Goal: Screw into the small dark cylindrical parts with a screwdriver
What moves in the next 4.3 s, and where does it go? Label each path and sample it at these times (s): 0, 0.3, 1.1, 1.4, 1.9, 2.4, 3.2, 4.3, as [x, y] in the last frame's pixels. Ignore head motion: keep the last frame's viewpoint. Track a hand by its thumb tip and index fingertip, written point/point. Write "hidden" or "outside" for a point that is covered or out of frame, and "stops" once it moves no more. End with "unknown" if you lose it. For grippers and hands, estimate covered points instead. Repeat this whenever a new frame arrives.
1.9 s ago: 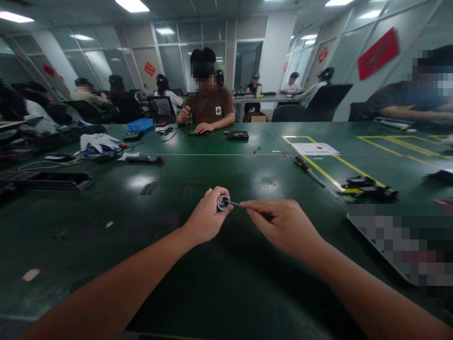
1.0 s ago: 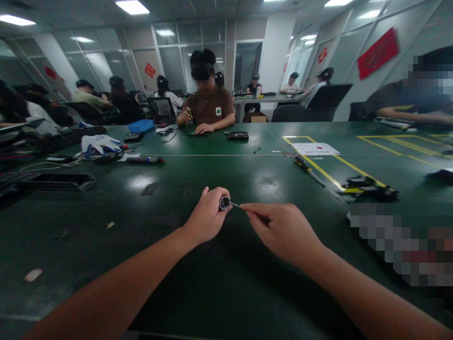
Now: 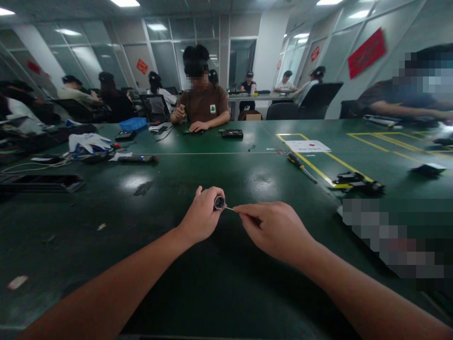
right hand: [246, 215]/[232, 212] [243, 214]/[236, 209] [244, 210]/[240, 207] [239, 218]/[233, 214] [239, 223]/[230, 219] [239, 222]/[232, 217] [236, 227]/[229, 223] [241, 219]/[233, 215]

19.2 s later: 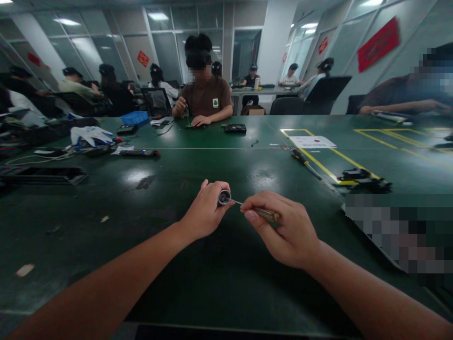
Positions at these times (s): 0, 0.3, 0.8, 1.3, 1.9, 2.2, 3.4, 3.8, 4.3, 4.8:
small screwdriver with amber handle: [253, 209] [252, 209] [253, 209] [251, 212] [242, 219] [240, 221] [248, 205] [248, 205] [260, 194] [268, 194]
dark cylindrical part with silver rim: [224, 197] [224, 197] [223, 197] [222, 195] [220, 193] [218, 190] [213, 185] [210, 182] [213, 191] [211, 192]
left hand: [230, 199]/[230, 194] [230, 199]/[229, 194] [229, 199]/[228, 194] [228, 199]/[228, 193] [226, 196]/[225, 190] [226, 194]/[223, 188] [219, 187]/[218, 183] [218, 185]/[215, 182] [223, 196]/[219, 189] [234, 257]/[231, 234]
right hand: [249, 213]/[242, 212] [248, 213]/[241, 210] [249, 215]/[241, 211] [247, 219]/[238, 216] [240, 228]/[230, 230] [240, 227]/[228, 230] [245, 211]/[238, 203] [244, 212]/[237, 204] [252, 193]/[246, 192] [261, 195]/[249, 190]

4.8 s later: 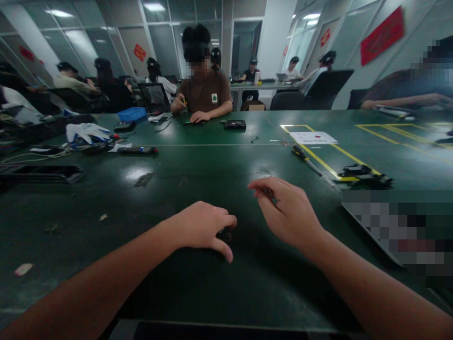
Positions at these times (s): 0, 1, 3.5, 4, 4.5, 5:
small screwdriver with amber handle: [268, 192] [268, 194] [262, 202] [269, 196] [271, 192] [276, 191]
dark cylindrical part with silver rim: hidden hidden hidden hidden [79, 186] [226, 186]
left hand: [233, 255]/[230, 231] [211, 197]/[212, 203] unknown
right hand: [261, 193]/[248, 188] [263, 195]/[249, 191] [257, 203]/[241, 199] [261, 197]/[247, 192] [255, 190]/[248, 186] [272, 189]/[267, 187]

